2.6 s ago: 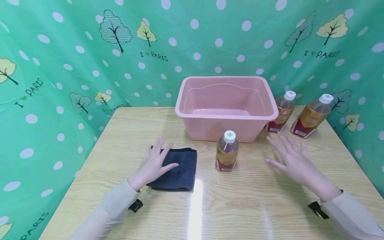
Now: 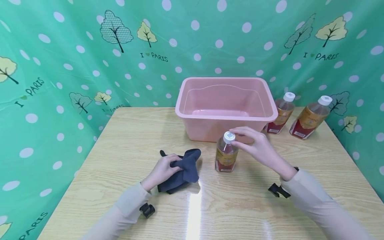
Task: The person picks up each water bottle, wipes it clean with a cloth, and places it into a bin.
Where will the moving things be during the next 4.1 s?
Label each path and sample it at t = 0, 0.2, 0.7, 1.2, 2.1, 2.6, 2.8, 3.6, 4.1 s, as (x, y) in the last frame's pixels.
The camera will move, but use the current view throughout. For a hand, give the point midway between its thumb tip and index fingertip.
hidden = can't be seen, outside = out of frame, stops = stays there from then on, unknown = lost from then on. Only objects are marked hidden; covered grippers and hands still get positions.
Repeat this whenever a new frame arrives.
dark navy cloth: (181, 171) (182, 169) (188, 163) (198, 159) (208, 157) (209, 158) (209, 159) (205, 165) (202, 167)
left hand: (181, 167) (181, 164) (187, 157) (197, 152) (207, 149) (208, 151) (207, 152) (206, 158) (205, 162)

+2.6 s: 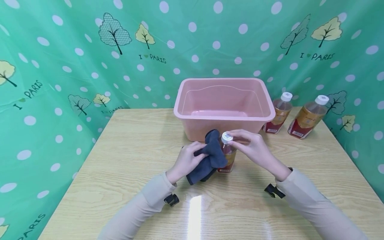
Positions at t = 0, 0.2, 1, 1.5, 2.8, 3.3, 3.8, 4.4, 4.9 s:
dark navy cloth: (207, 158) (207, 159) (203, 165) (201, 168) (205, 158) (206, 158) (205, 163) (202, 169) (201, 170)
left hand: (206, 151) (205, 152) (204, 158) (204, 163) (205, 151) (206, 151) (205, 156) (205, 162) (204, 165)

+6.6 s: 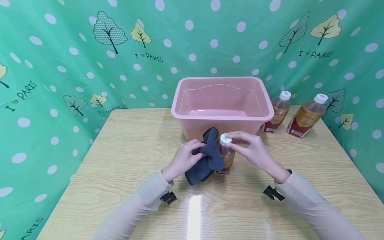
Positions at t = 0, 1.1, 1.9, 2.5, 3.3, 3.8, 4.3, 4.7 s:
dark navy cloth: (205, 158) (204, 164) (201, 169) (199, 170) (195, 170) stops
left hand: (203, 150) (203, 156) (202, 164) (201, 165) (195, 164) (193, 163) stops

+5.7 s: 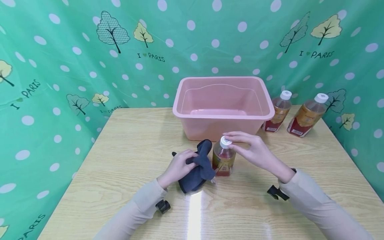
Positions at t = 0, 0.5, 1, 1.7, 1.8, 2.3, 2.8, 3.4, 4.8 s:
dark navy cloth: (196, 168) (200, 163) (205, 161) (205, 165) (205, 165) (202, 170) (200, 174) (201, 171) (206, 161)
left hand: (195, 161) (197, 156) (202, 154) (203, 157) (203, 159) (203, 164) (203, 167) (202, 164) (203, 153)

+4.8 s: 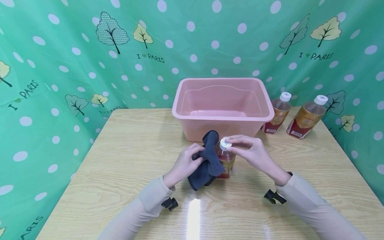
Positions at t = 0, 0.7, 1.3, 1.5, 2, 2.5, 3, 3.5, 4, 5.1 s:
dark navy cloth: (205, 163) (202, 168) (199, 172) (199, 173) (200, 171) (204, 164) (205, 165) (202, 169) (199, 172) (196, 172)
left hand: (202, 155) (202, 159) (202, 166) (202, 165) (201, 162) (201, 157) (202, 157) (203, 160) (202, 165) (198, 166)

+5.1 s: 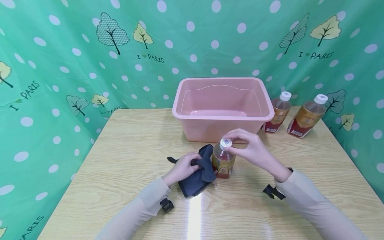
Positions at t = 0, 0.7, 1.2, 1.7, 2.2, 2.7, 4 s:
dark navy cloth: (197, 172) (194, 171) (193, 171) (194, 169) (198, 166) (205, 162) (201, 170)
left hand: (199, 166) (194, 164) (192, 164) (192, 162) (194, 159) (201, 155) (202, 162)

